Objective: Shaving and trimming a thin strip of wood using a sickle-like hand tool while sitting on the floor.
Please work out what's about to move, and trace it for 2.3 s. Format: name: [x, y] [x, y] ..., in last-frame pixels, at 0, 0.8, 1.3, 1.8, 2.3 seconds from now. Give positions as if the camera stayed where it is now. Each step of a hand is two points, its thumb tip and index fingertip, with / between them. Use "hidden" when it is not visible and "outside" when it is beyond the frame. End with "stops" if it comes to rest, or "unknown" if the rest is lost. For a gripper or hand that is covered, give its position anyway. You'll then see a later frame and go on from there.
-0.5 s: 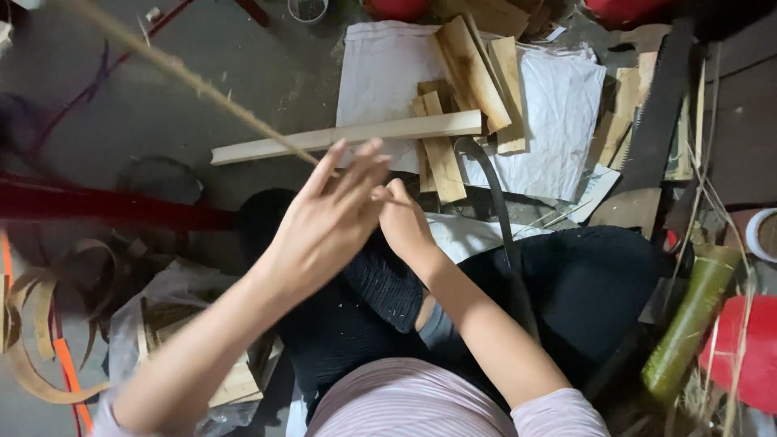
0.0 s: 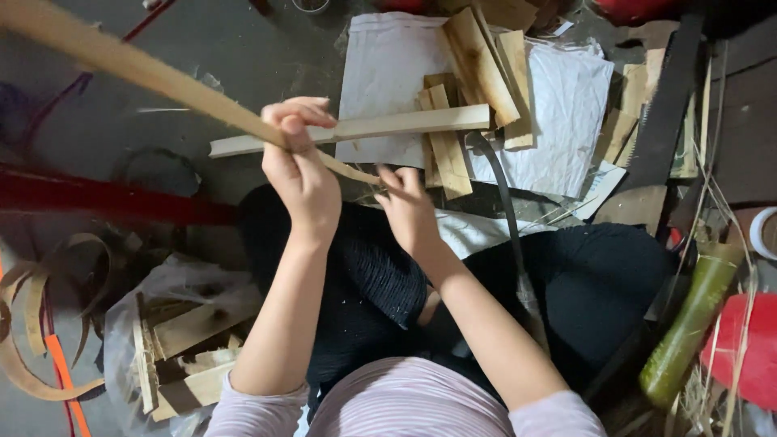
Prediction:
long thin bamboo strip: [243, 119] [210, 146] [190, 198] [184, 148] [183, 147]
curved sickle with wooden handle: [517, 249] [515, 262] [551, 256] [549, 245] [551, 223]
left hand: [293, 125]/[320, 120] [270, 149]/[307, 166] [222, 176]/[258, 186] [236, 119]/[289, 140] [259, 120]/[310, 136]
right hand: [380, 196]/[385, 168] [503, 255]/[518, 263] [532, 242]/[545, 259] [537, 241]/[554, 245] [475, 169]/[490, 161]

